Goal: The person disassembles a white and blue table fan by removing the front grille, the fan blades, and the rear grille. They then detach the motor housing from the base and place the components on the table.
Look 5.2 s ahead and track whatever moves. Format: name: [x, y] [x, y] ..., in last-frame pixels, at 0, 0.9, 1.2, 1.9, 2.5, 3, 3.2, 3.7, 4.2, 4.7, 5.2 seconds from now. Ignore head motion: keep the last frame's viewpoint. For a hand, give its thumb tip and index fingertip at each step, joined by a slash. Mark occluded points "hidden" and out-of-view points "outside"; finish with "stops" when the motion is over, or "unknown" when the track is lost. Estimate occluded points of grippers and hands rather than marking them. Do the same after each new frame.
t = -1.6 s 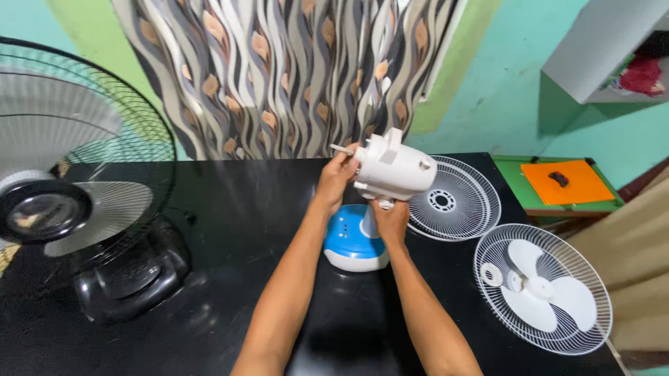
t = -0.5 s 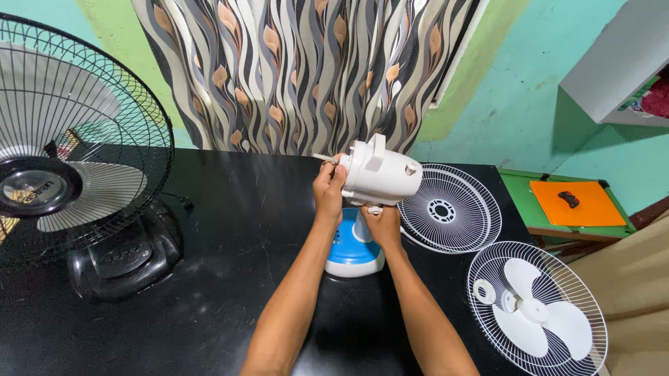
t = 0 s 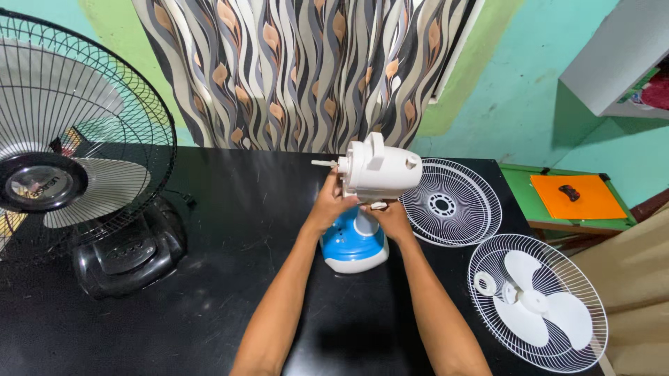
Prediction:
white and blue fan body: [366, 204] [368, 203] [364, 204] [365, 205] [370, 203] [374, 198] [372, 192] [379, 191] [380, 187] [387, 181] [384, 181]
left hand: [356, 195]/[343, 161] [384, 218]/[371, 203] [382, 214]/[366, 200] [340, 231]/[316, 219] [344, 237]/[320, 231] [341, 193]/[333, 186] [368, 173]/[350, 141] [376, 150]/[363, 121] [378, 147]/[367, 123] [386, 154]/[374, 130] [373, 173]/[357, 151]
right hand: [363, 208]/[367, 197] [384, 242]/[399, 222] [379, 246]/[397, 228] [379, 245]/[394, 234] [369, 223]/[399, 193] [377, 192]/[384, 180] [376, 188]/[379, 172] [386, 189]/[385, 171] [382, 186]/[385, 172] [390, 179]/[395, 167] [385, 195]/[400, 180]

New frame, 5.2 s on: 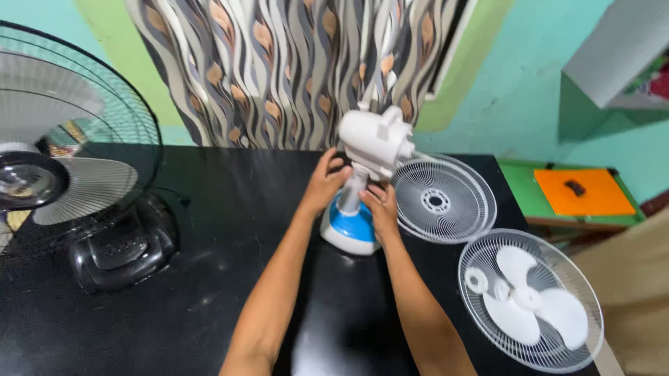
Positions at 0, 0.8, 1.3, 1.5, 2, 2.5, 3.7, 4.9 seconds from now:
white and blue fan body: [362, 180] [351, 177] [347, 159] [344, 152] [342, 152] [342, 152] [342, 152] [349, 147]
white grille holding fan blades: [529, 299] [529, 299] [529, 299] [529, 299] [520, 294] [516, 298] [432, 190] [433, 193]
left hand: [348, 172]/[334, 149] [358, 185]/[345, 165] [351, 166]/[347, 148] [347, 162]/[343, 145] [428, 234]/[414, 233] [452, 257]/[450, 258] [390, 195]/[390, 185] [369, 159]/[342, 146]
right hand: [363, 193]/[380, 178] [392, 228]/[408, 216] [405, 233]/[418, 224] [411, 237]/[423, 230] [572, 319]/[613, 341] [565, 354]/[561, 349] [488, 218]/[487, 213] [468, 226]/[479, 218]

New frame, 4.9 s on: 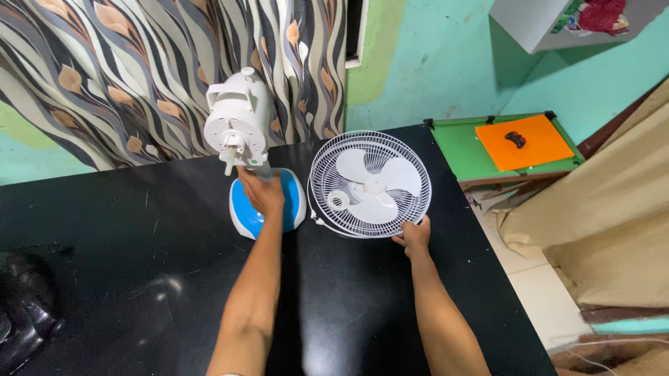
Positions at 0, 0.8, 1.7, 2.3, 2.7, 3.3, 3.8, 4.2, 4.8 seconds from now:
white and blue fan body: [252, 159] [252, 146] [255, 137] stops
white grille holding fan blades: [371, 184] [379, 184] [392, 160] stops
black table fan: [25, 308] [25, 308] [25, 308] outside outside outside [19, 254] [29, 262] [30, 254]
black power cord with plug: hidden hidden hidden hidden hidden hidden hidden [54, 270] outside
left hand: [277, 170]/[240, 162] [274, 165]/[237, 150] outside outside outside [14, 271]/outside [54, 288]/[22, 281] [84, 290]/[34, 296] [81, 301]/[41, 295]
right hand: [403, 224]/[414, 212] [405, 211]/[435, 203] [86, 263]/[103, 225] outside/[9, 222] outside outside outside/[38, 310] [32, 296]/[27, 259] outside

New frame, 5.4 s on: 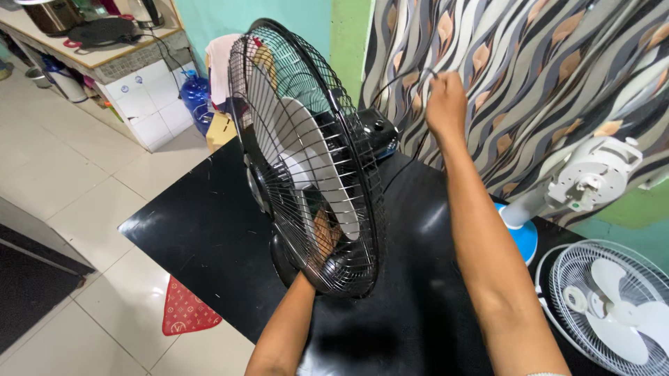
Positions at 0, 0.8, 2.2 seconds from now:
black table fan: [311, 172] [289, 167] [249, 145]
black power cord with plug: [426, 120] [420, 244] [431, 246]
left hand: [344, 233]/[327, 209] [330, 231]/[313, 206] [321, 237]/[303, 237]
right hand: [435, 76]/[437, 81] [424, 238]/[420, 240] [355, 263]/[366, 262]

